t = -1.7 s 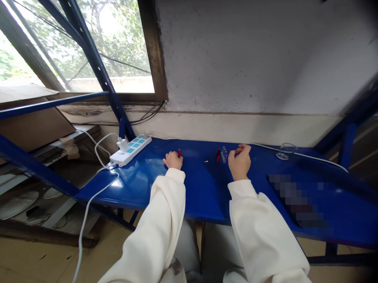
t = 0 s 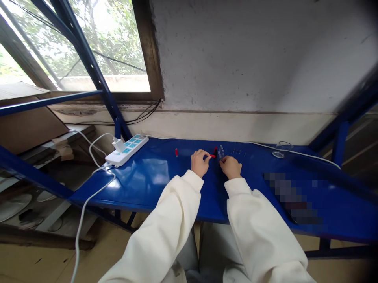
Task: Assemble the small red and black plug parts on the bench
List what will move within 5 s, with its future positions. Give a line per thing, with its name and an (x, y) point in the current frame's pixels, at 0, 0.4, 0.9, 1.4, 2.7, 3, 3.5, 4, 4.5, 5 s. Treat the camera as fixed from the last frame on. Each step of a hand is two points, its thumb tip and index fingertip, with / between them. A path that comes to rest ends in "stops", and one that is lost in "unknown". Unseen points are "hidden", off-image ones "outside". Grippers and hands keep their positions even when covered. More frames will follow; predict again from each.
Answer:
red plug sleeve: (212, 156) (211, 156) (212, 155) (212, 155) (201, 152) (183, 149) (180, 152) stops
clear plug insert: (221, 159) (216, 159) (214, 159) (213, 159) hidden hidden hidden hidden hidden hidden
left hand: (210, 157)/(210, 157) (207, 157)/(207, 158) (207, 157)/(211, 153) (207, 159)/(213, 150) (200, 148)/(200, 148) (183, 145)/(182, 145) (180, 149)/(179, 149) stops
right hand: (221, 162)/(223, 162) (215, 163)/(216, 164) (215, 162)/(215, 162) (212, 159)/(214, 160) (208, 160)/(208, 161) (208, 161)/(207, 163) (207, 161)/(207, 163) (208, 161)/(207, 163) (208, 160)/(207, 162) (228, 152)/(229, 148)

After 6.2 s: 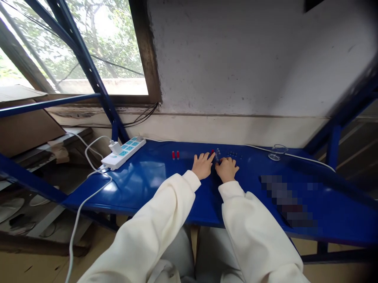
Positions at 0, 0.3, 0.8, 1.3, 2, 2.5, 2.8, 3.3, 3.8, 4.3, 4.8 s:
black plug sleeve: (208, 159) (207, 159) (204, 159) (204, 159) (206, 158) (206, 160) (206, 161) (205, 162) (188, 151) (183, 155) (182, 155)
clear plug insert: (219, 158) (219, 158) (218, 159) (212, 159) (208, 162) hidden hidden hidden hidden hidden hidden
left hand: (211, 164)/(215, 154) (212, 161)/(212, 158) (201, 160)/(200, 159) (200, 159)/(199, 158) (204, 161)/(205, 152) (204, 161)/(205, 159) (203, 161)/(204, 160) (204, 161)/(204, 162) (188, 148)/(189, 148) (182, 152)/(183, 152) (182, 152)/(182, 152)
right hand: (218, 163)/(220, 161) (217, 162)/(220, 161) (217, 161)/(219, 161) (213, 161)/(213, 162) (209, 163)/(210, 165) (209, 162)/(209, 162) (208, 163)/(208, 162) (207, 164)/(207, 165) (205, 162)/(204, 161) stops

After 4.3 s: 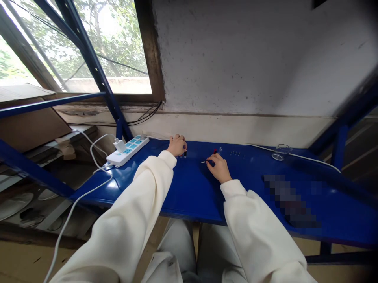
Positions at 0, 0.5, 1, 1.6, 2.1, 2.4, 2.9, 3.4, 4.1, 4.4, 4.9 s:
clear plug insert: (221, 153) (221, 153) (221, 153) (221, 153) (221, 153) (220, 155) (213, 155) (211, 157) hidden hidden hidden
left hand: (185, 150)/(186, 150) (185, 150)/(185, 150) (186, 148)/(187, 147) (213, 159)/(217, 150) (213, 156)/(214, 156) (207, 156)/(207, 156) (201, 156)/(201, 156) (201, 156)/(201, 156) (203, 162)/(210, 154) (204, 160)/(209, 154) (205, 158)/(205, 157)
right hand: (208, 161)/(207, 161) (208, 161)/(207, 161) (216, 158)/(214, 158) (220, 160)/(222, 159) (219, 156)/(221, 158) (219, 157)/(220, 157) (214, 159)/(214, 161) (211, 161)/(211, 162) (211, 161)/(213, 162) (211, 161)/(212, 162) (207, 161)/(209, 163)

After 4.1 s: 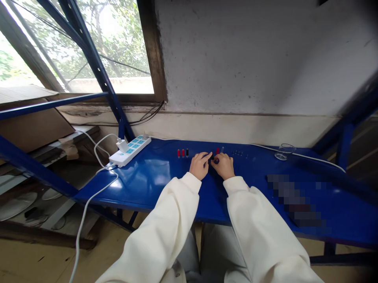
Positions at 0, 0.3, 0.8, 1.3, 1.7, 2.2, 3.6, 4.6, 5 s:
black plug sleeve: (211, 157) (211, 158) (210, 159) (210, 159) (211, 159) (207, 156) (192, 152) stops
left hand: (206, 161)/(213, 153) (207, 160)/(212, 154) (208, 158)/(208, 157) (208, 158)/(208, 157) (208, 159)/(209, 158) (206, 154)/(206, 154) (190, 150)/(193, 151) (192, 149)/(195, 149) (210, 156)/(215, 148)
right hand: (214, 161)/(215, 162) (214, 161)/(215, 162) (210, 161)/(212, 163) (209, 161)/(211, 163) (209, 161)/(212, 164) (208, 160)/(209, 160) (209, 159)/(208, 160) (213, 159)/(212, 159) (223, 158)/(223, 158)

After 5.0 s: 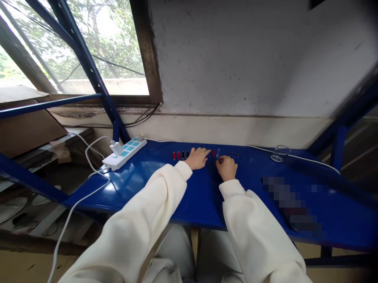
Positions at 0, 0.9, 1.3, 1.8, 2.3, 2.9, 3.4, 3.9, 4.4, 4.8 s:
red plug sleeve: (213, 153) (210, 155) (204, 156) (203, 155) (203, 155) (206, 160) (197, 155) (193, 155) stops
clear plug insert: (219, 152) (219, 152) (216, 153) (209, 157) (207, 159) hidden hidden hidden (193, 158) (193, 158)
left hand: (207, 158)/(211, 151) (207, 157)/(207, 157) (202, 157)/(202, 157) (199, 157)/(199, 156) (201, 157)/(202, 154) (202, 159)/(203, 157) (181, 153)/(182, 152) (181, 154)/(183, 154) (196, 159)/(198, 165) (195, 159)/(198, 165)
right hand: (219, 160)/(219, 160) (217, 157)/(219, 157) (215, 155)/(216, 157) (209, 159)/(209, 161) (208, 160)/(208, 161) (206, 160)/(206, 161) (196, 159)/(198, 160) (193, 160)/(194, 159) (212, 157)/(210, 157) (211, 161)/(209, 162)

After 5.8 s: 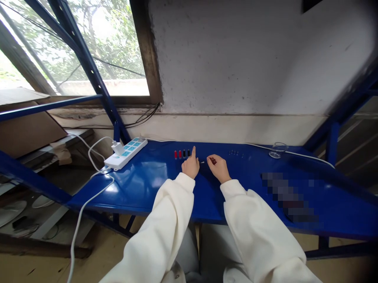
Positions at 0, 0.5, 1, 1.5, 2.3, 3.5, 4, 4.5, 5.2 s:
red plug sleeve: (197, 153) (200, 154) (203, 154) (203, 155) (201, 155) (201, 160) (212, 149) (216, 148) (216, 149)
clear plug insert: (198, 155) (204, 155) (209, 154) (210, 155) hidden (204, 157) (216, 147) (220, 147) (221, 148)
left hand: (198, 159)/(195, 147) (196, 155)/(196, 148) (199, 154)/(200, 152) (200, 154)/(200, 152) (199, 153)/(197, 153) (202, 156)/(202, 157) (201, 158)/(202, 158) (203, 163)/(206, 162) (202, 163)/(205, 163)

